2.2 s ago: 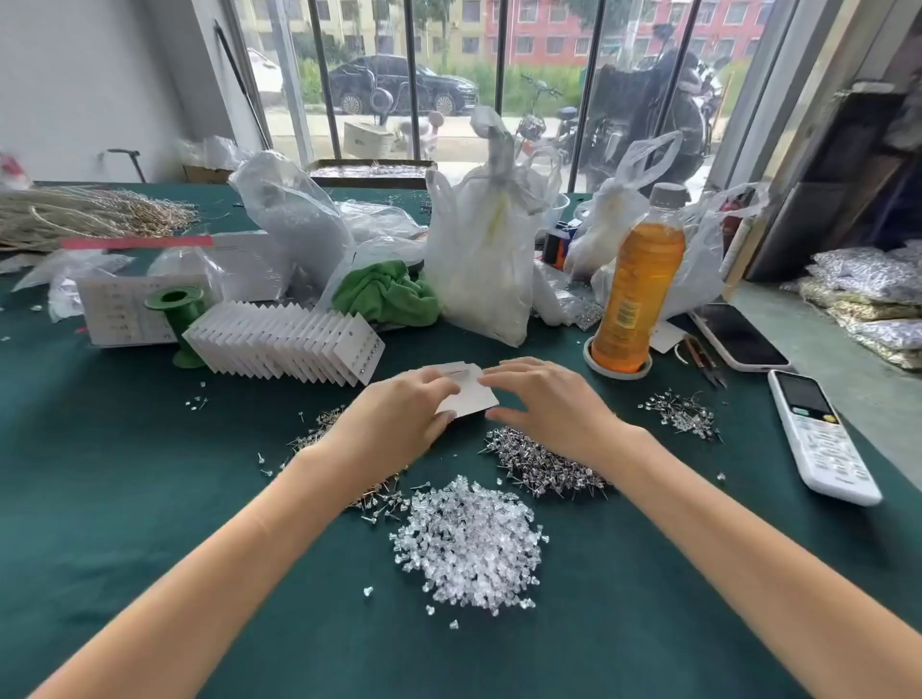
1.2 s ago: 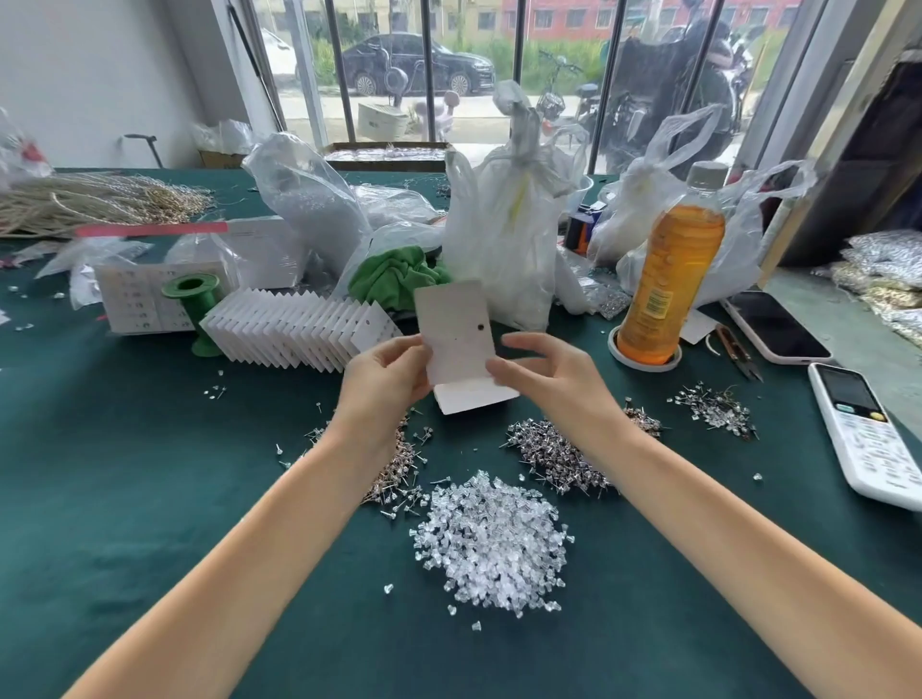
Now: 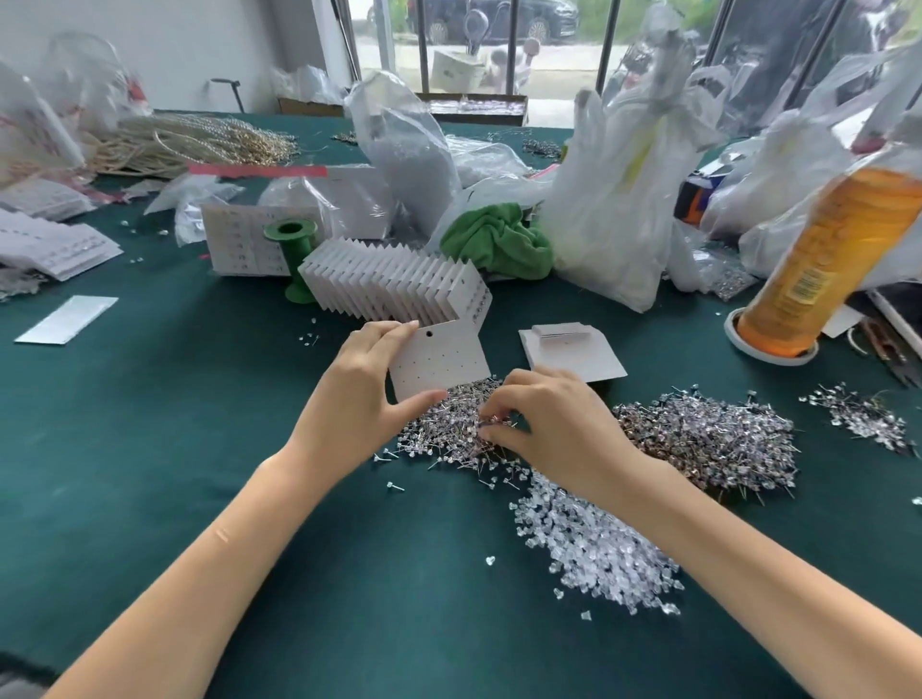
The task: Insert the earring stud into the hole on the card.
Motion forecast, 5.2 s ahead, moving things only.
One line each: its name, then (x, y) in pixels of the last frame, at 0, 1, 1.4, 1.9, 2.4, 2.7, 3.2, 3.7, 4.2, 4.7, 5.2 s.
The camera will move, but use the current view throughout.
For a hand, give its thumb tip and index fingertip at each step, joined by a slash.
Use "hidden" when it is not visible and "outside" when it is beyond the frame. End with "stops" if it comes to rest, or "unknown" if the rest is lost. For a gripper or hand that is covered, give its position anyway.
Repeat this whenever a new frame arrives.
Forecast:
white earring card: (438, 359) (477, 405) (480, 408) (478, 410) (474, 405) (473, 399) (454, 373) (453, 370) (458, 378) (481, 411) (481, 414)
silver earring stud: hidden (466, 384) (458, 395) (455, 398) (451, 399) (442, 395) (416, 375) (413, 374) (420, 381) hidden hidden
silver earring stud: hidden hidden hidden hidden hidden hidden hidden (490, 420) (513, 389) (473, 396) (479, 399)
left hand: (447, 395)/(411, 321) (495, 440)/(478, 352) (504, 449)/(475, 342) (500, 449)/(478, 343) (496, 442)/(472, 335) (492, 435)/(465, 326) (466, 407)/(431, 311) (461, 404)/(428, 312) (469, 412)/(435, 316) (502, 441)/(476, 335) (505, 445)/(479, 338)
right hand: (470, 422)/(472, 404) (467, 386)/(469, 379) (463, 401)/(460, 401) (458, 400)/(463, 403) (460, 402)/(456, 402) (473, 375)/(453, 363) (504, 407)/(504, 408) (487, 423)/(486, 424) (515, 396)/(510, 400) (487, 407)/(484, 413) (494, 403)/(503, 415)

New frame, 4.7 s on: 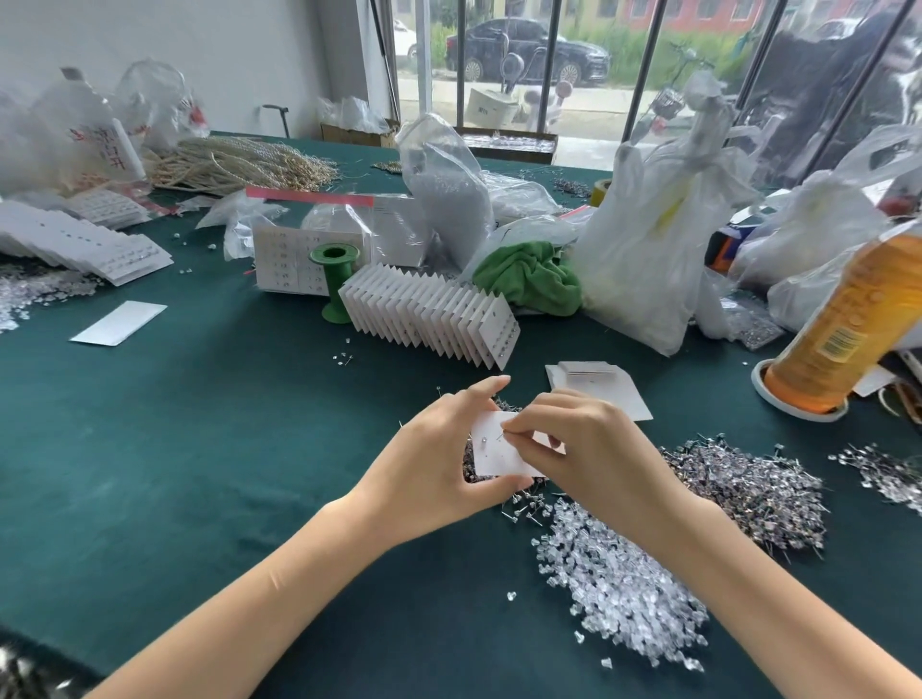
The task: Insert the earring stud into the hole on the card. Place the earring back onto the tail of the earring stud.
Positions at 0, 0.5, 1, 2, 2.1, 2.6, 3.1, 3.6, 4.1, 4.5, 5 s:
white earring card: (510, 444) (510, 447) (508, 447) (549, 472) (554, 474) (602, 501) (690, 508) (684, 540) (674, 540) (668, 552) (653, 556)
clear plastic earring back: (511, 595) (511, 595) (511, 595) (511, 595) (511, 595) (511, 595) (511, 595) (515, 599) (625, 465) (642, 510) (633, 518)
left hand: (529, 476)/(510, 369) (532, 480)/(512, 372) (530, 480)/(512, 374) (553, 507)/(537, 370) (558, 513)/(541, 371) (603, 546)/(603, 398) (538, 538)/(532, 532) (515, 599)/(518, 602) (625, 474)/(636, 470) (648, 515)/(650, 507) (633, 534)/(641, 518)
right hand: (516, 440)/(513, 446) (522, 437)/(531, 449) (542, 453)/(540, 459) (503, 449)/(499, 421) (509, 456)/(500, 419) (551, 472)/(591, 483) (663, 514)/(700, 498) (643, 527)/(695, 528) (650, 531)/(711, 530) (651, 539)/(703, 537) (644, 532)/(693, 544)

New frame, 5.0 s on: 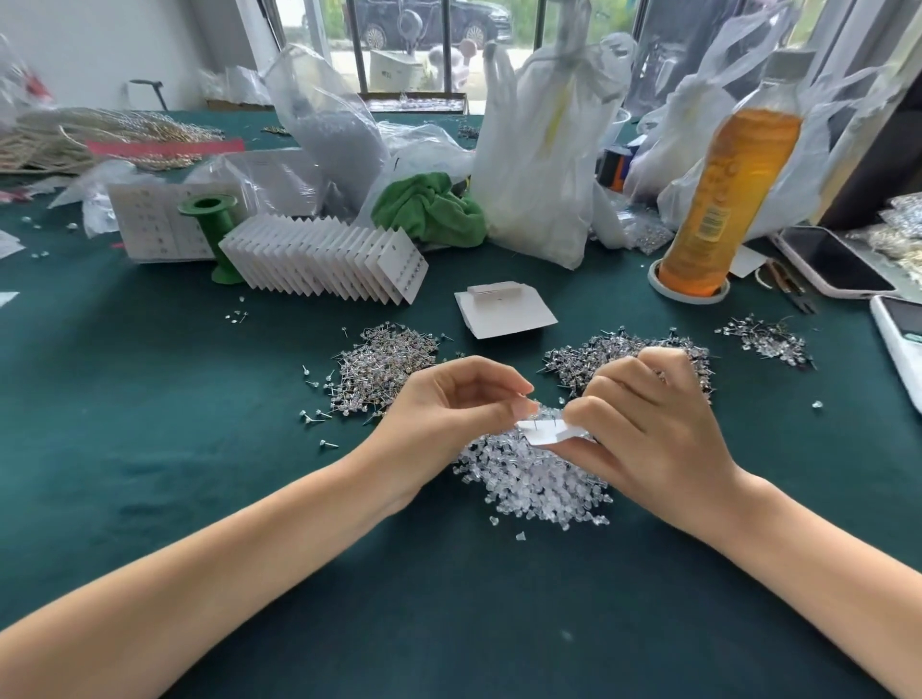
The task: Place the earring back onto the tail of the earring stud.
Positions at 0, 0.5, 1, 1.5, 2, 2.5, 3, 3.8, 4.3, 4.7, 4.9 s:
clear plastic earring back: (530, 399) (537, 409) (539, 408) (542, 410) (538, 411) (538, 414) stops
left hand: (532, 415)/(534, 394) (537, 423)/(541, 404) (538, 418)/(545, 404) (537, 419)/(545, 406) (532, 425)/(541, 405) (533, 427)/(541, 408) (534, 426)/(541, 410) (538, 430)/(545, 405) (540, 431)/(547, 405) (544, 431)/(551, 410) (540, 433)/(551, 415)

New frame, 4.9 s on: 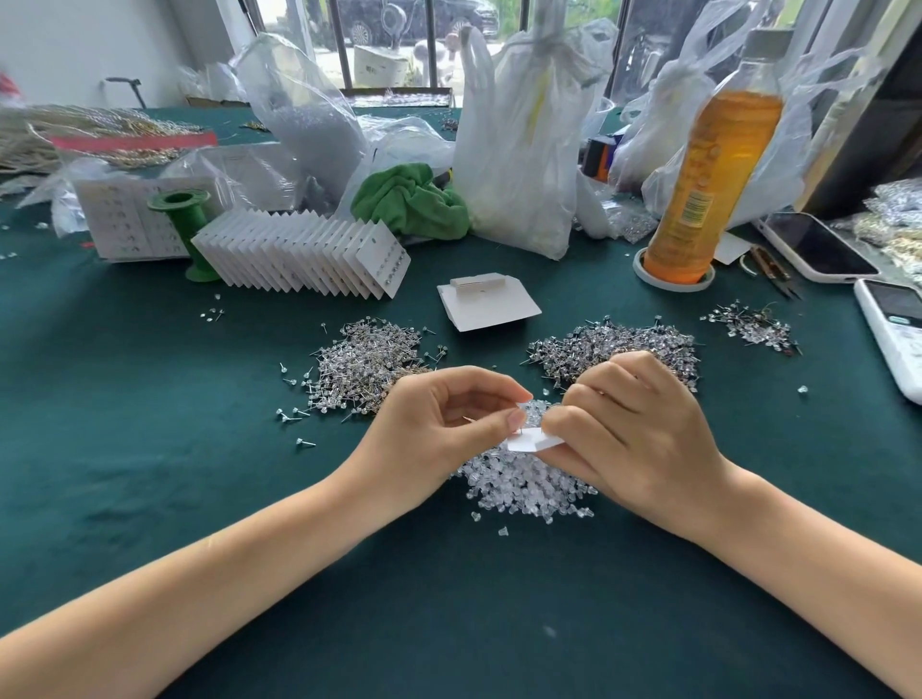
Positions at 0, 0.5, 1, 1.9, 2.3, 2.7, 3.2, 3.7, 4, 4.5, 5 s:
white earring card: (533, 440) (531, 443) (539, 437) (597, 381) (554, 414) (520, 448) (513, 461) (513, 463) (515, 459) (513, 463) (516, 437)
clear plastic earring back: (503, 530) (503, 530) (503, 530) (515, 532) (496, 393) (517, 401) (521, 421) (520, 422) (519, 421) (521, 429) (514, 411)
left hand: (522, 425)/(532, 406) (527, 429)/(534, 412) (531, 430)/(538, 405) (517, 528)/(523, 525) (493, 404)/(497, 391) (510, 417)/(521, 400) (514, 440)/(526, 419) (517, 442)/(519, 419) (519, 440)/(520, 417) (519, 447)/(523, 426) (509, 427)/(519, 405)
right hand: (531, 408)/(564, 418) (533, 411)/(562, 420) (542, 399)/(572, 410) (560, 370)/(609, 363) (556, 376)/(588, 394) (525, 415)/(552, 417) (523, 414)/(546, 429) (520, 415)/(543, 430) (520, 413)/(545, 428) (523, 414)/(549, 429) (505, 417)/(535, 408)

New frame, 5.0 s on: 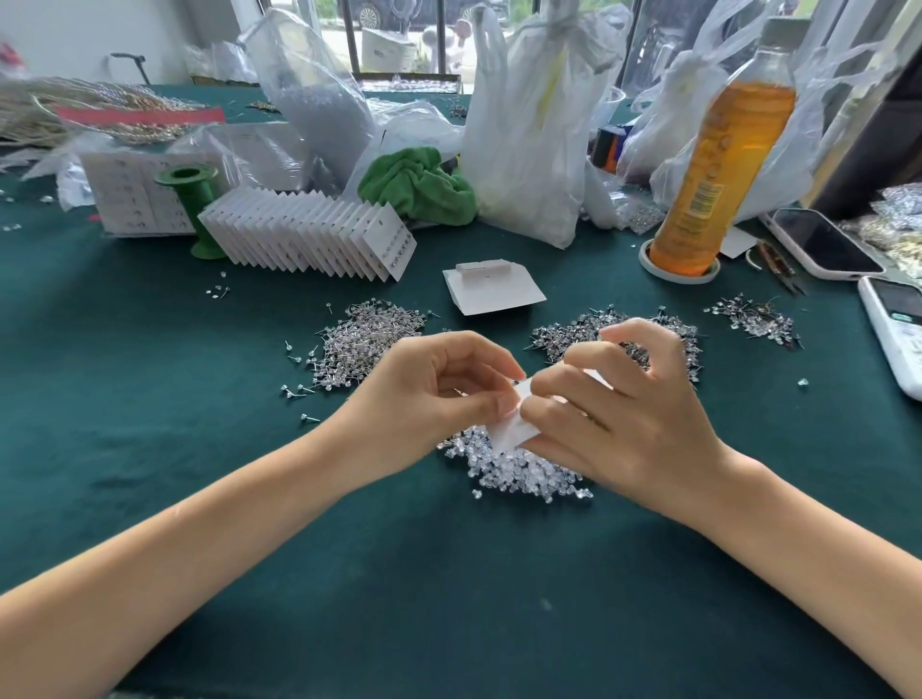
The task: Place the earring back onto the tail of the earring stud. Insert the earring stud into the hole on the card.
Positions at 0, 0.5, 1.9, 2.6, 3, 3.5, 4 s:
white earring card: (519, 417) (514, 421) (518, 425) (524, 384) (529, 314) (422, 299) (394, 305)
left hand: (512, 407)/(523, 386) (509, 412)/(516, 383) (506, 412)/(523, 402) (486, 369)/(501, 355) (480, 343)/(481, 321) (419, 341)/(407, 248) (398, 343)/(378, 264)
right hand: (509, 397)/(539, 388) (533, 390)/(538, 405) (533, 397)/(537, 409) (529, 358)/(546, 366) (559, 308)/(566, 308) (463, 272)/(454, 298) (457, 374)/(461, 375)

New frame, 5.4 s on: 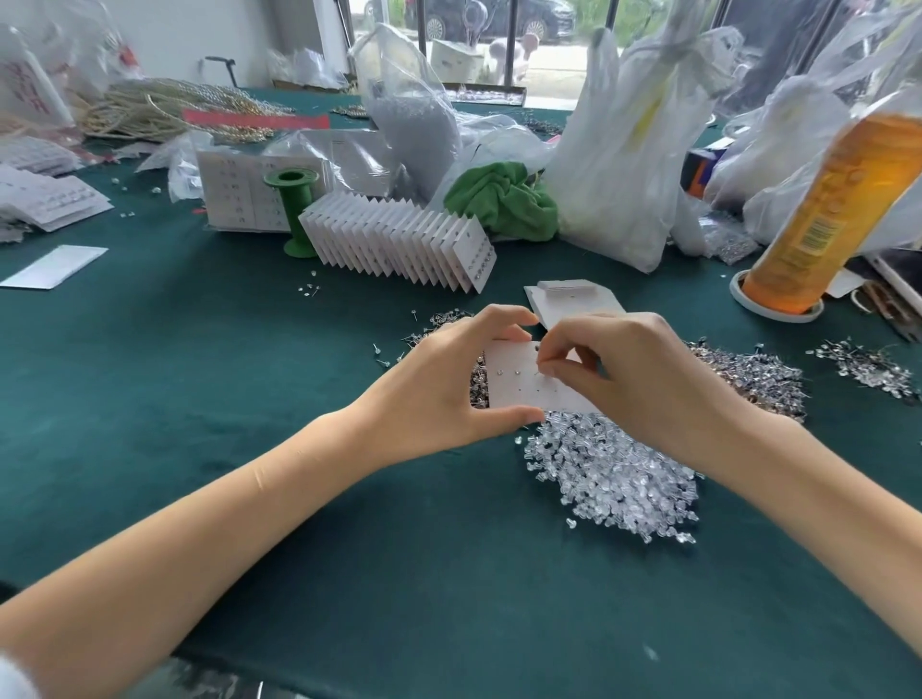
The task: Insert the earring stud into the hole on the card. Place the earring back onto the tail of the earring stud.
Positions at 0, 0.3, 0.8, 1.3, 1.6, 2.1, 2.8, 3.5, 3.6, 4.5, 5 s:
white earring card: (536, 378) (536, 365) (499, 337) (505, 347) (529, 358) (533, 361) (543, 356) (560, 346) (599, 312) (660, 378) (575, 456)
silver earring stud: (497, 375) (491, 367) (461, 340) (467, 349) (483, 359) (488, 360) (491, 358) (513, 352) (520, 354) (598, 376) hidden
silver earring stud: (516, 373) (508, 365) (477, 338) (483, 348) (500, 356) (505, 359) (511, 357) (531, 351) (539, 353) (618, 378) hidden
silver earring stud: (539, 366) (528, 364) (494, 336) (500, 347) (518, 356) (523, 358) (530, 355) hidden hidden hidden hidden
silver earring stud: hidden hidden hidden (524, 369) (543, 332) (535, 349) hidden hidden hidden hidden hidden
left hand: (548, 417)/(540, 317) (537, 404)/(527, 308) (508, 373)/(489, 287) (514, 382)/(494, 287) (525, 394)/(510, 293) (527, 396)/(516, 293) (536, 394)/(519, 285) (549, 394)/(519, 269) (538, 359)/(506, 277) (522, 410)/(526, 407) (553, 388)/(564, 375)
right hand: (548, 368)/(542, 370) (542, 342)/(534, 340) (502, 417)/(507, 411) (518, 370)/(520, 372) (543, 334)/(544, 330) (531, 356)/(531, 349) (546, 351)/(520, 356) (548, 345)/(549, 332) (587, 312)/(586, 293) (650, 380)/(656, 352) (606, 429)/(589, 437)

